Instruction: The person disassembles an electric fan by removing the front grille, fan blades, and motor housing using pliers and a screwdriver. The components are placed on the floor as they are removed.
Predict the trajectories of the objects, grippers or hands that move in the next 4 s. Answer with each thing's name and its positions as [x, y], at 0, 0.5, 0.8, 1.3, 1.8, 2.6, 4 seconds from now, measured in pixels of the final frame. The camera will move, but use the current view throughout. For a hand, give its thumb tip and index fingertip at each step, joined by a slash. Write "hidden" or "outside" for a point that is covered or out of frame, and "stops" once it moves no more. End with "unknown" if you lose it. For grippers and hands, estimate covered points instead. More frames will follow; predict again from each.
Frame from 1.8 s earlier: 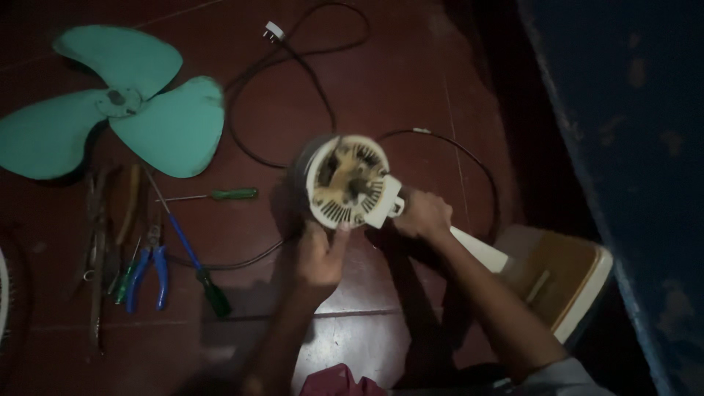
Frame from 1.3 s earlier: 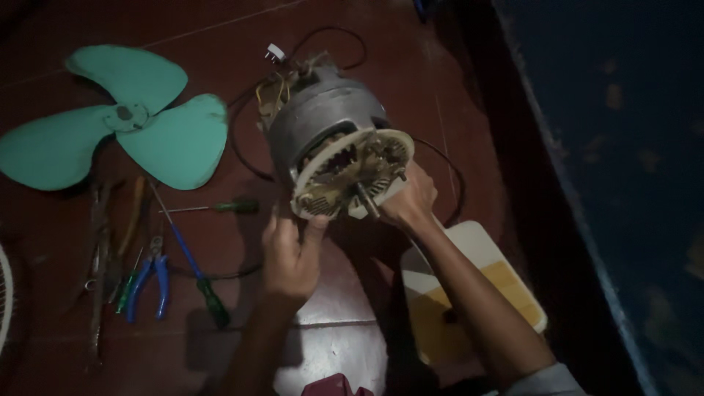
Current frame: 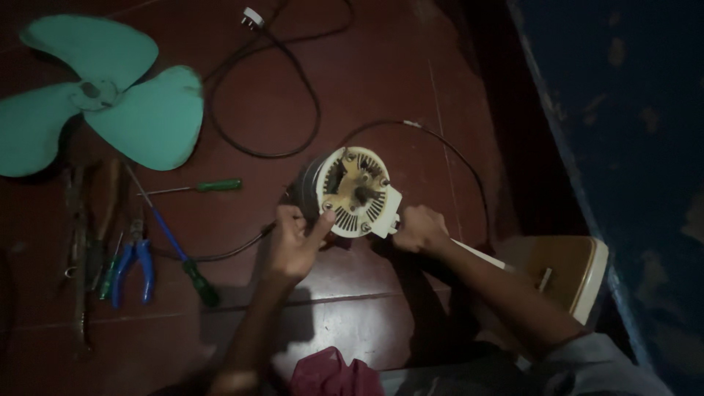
table fan body with motor and base: [368, 202] [368, 217] [369, 221] [372, 216] [371, 222] [380, 227] [380, 227]
blue-handled pliers: [136, 255] [136, 255] [136, 255] [136, 255] [136, 255] [136, 255] [121, 241]
left hand: [330, 214]/[305, 214] [336, 230]/[315, 230] [335, 232]/[314, 236] [341, 225]/[334, 233] [337, 262]/[313, 243] outside [128, 265]/[102, 254]
right hand: [395, 238]/[406, 232] [391, 253]/[403, 243] [401, 253]/[404, 242] [402, 256]/[402, 234] [407, 294]/[413, 252] [296, 375]/[296, 348] [366, 327]/[368, 322]

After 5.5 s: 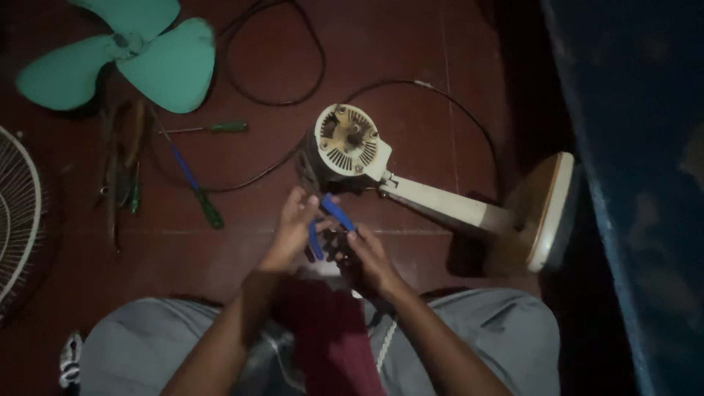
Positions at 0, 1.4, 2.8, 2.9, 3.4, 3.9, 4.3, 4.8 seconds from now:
table fan body with motor and base: [370, 156] [364, 159] [366, 170] [358, 176] [412, 92] [534, 64] [534, 122] [523, 167]
blue-handled pliers: [326, 218] hidden [207, 207] stops
left hand: [315, 192]/[320, 188] [225, 200]/[188, 176] [281, 155]/[298, 153] [280, 163]/[298, 153] [330, 76]/[318, 42] [490, 81]/outside [560, 134]/outside [574, 183]/[611, 53]
right hand: [351, 234]/[339, 235] [409, 207]/[419, 183] [405, 205]/[410, 197] [401, 203]/[408, 195] [420, 176]/[419, 154] [400, 168]/[395, 114] [388, 175]/[404, 125] [397, 164]/[413, 125]

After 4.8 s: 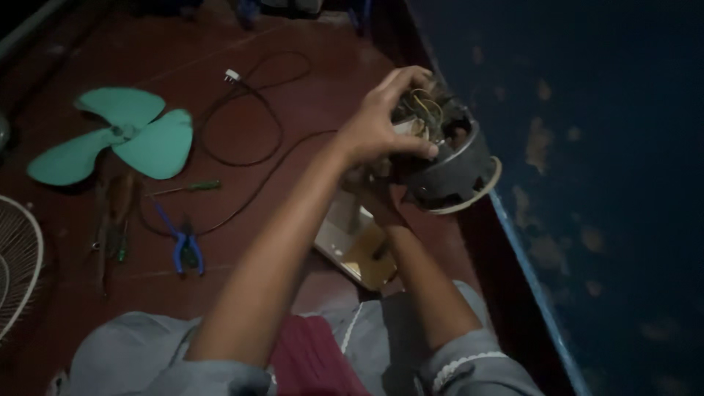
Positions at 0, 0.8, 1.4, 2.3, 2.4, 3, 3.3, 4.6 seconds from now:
table fan body with motor and base: [435, 171] [418, 168] [317, 145] [286, 136] [276, 133] [273, 124] [244, 121] [236, 110]
left hand: [434, 158]/[432, 81] [407, 157]/[403, 93] [268, 96]/[253, 43] [278, 97]/[242, 23] [272, 100]/[255, 24] [259, 111]/[248, 48] [314, 185]/[308, 174] [309, 174]/[303, 167]
right hand: [347, 185]/[357, 157] [519, 147]/[479, 132] [330, 147]/[373, 111] [339, 167]/[348, 156] [360, 174]/[364, 171] [372, 220]/[374, 209] [367, 220]/[374, 206] [323, 249]/[338, 216]

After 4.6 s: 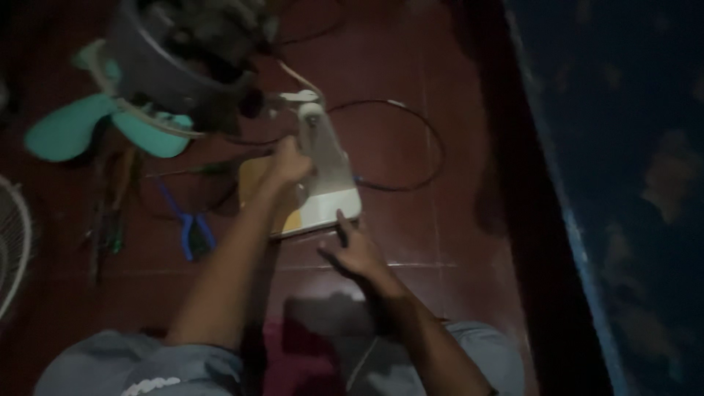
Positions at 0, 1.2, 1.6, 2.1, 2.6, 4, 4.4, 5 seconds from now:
table fan body with motor and base: [215, 82] [236, 128] [236, 128] [236, 128] [236, 128] [235, 62] [255, 73] [166, 71]
red-handled pliers: hidden hidden [60, 379] outside [284, 279] [353, 180] [313, 240] [167, 220]
left hand: [311, 159]/[306, 149] [57, 294]/[56, 286] [75, 360]/[42, 360] outside [269, 195]/[272, 200] [318, 159]/[308, 123] [302, 181]/[308, 181] [123, 247]/[106, 247]
right hand: [320, 249]/[342, 210] [320, 249]/[330, 241] [198, 280]/[206, 262] [88, 339]/[97, 302] [266, 308]/[266, 283] [369, 200]/[350, 193] [331, 271]/[318, 265] [158, 241]/[184, 226]

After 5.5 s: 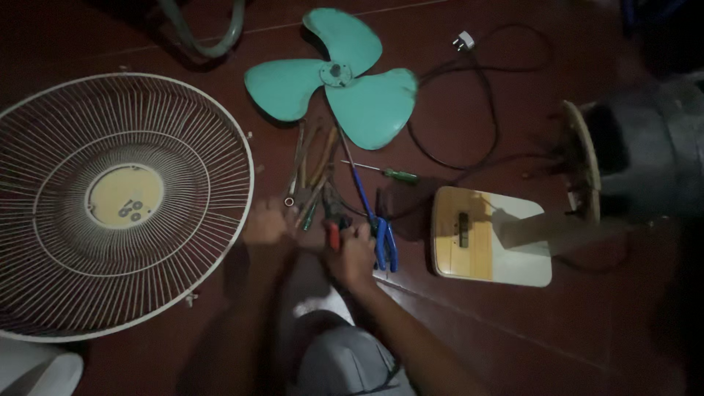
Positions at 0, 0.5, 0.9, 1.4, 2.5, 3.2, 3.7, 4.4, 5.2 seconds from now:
table fan body with motor and base: [616, 181] [616, 181] [616, 181] [616, 181] [616, 181] [591, 140] [560, 140] [551, 141] [570, 135]
metal ring spanner: [295, 165] [295, 165] [286, 173] [277, 173] [616, 255] [660, 199] [612, 220] [628, 219] outside
left hand: [291, 213]/[279, 216] [285, 218]/[275, 211] [274, 196]/[271, 197] [277, 181]/[265, 177] [513, 246]/[493, 203] [569, 214]/[558, 186] [561, 212]/[557, 181] [568, 217]/[573, 182] [558, 254]/[545, 214]
right hand: [325, 253]/[342, 238] [318, 267]/[329, 246] [324, 266]/[327, 249] [337, 269]/[336, 268] [609, 270]/[605, 263] [680, 206]/[685, 199] [605, 228]/[599, 231] [625, 227]/[622, 211] outside

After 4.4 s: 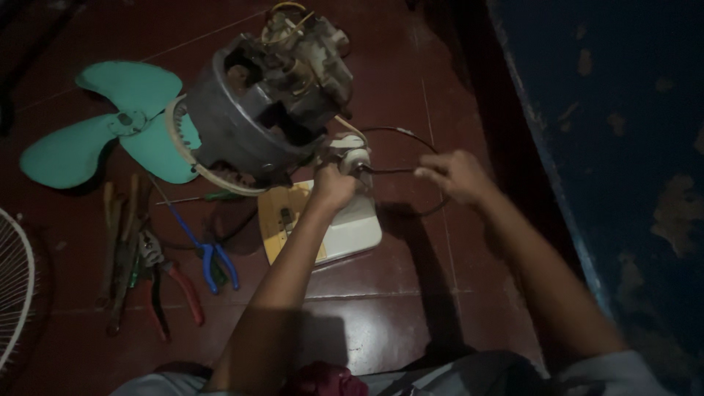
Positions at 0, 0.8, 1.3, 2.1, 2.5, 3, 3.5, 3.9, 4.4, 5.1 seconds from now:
table fan body with motor and base: [269, 130] [265, 122] [265, 122] [265, 122] [256, 124] [253, 120] [256, 123] [259, 127] [263, 127] [268, 136]
metal ring spanner: [398, 171] [442, 165] [355, 184] [385, 175] [381, 183] [384, 177] [384, 175] stops
left hand: [367, 184]/[360, 150] [352, 225]/[328, 192] [362, 228]/[374, 239] [341, 193]/[324, 171] [350, 180]/[339, 160] [354, 157]/[335, 144] [350, 155]/[343, 147] [372, 190]/[347, 151] [353, 186]/[340, 169] [352, 192]/[338, 173]
right hand: [412, 176]/[419, 160] [443, 190]/[483, 187] [381, 199]/[372, 180] [401, 189]/[404, 182] [395, 195]/[397, 189] [390, 182]/[395, 182] [393, 178]/[399, 181] [395, 179]/[400, 178] [396, 177]/[399, 170] [396, 180]/[398, 165]

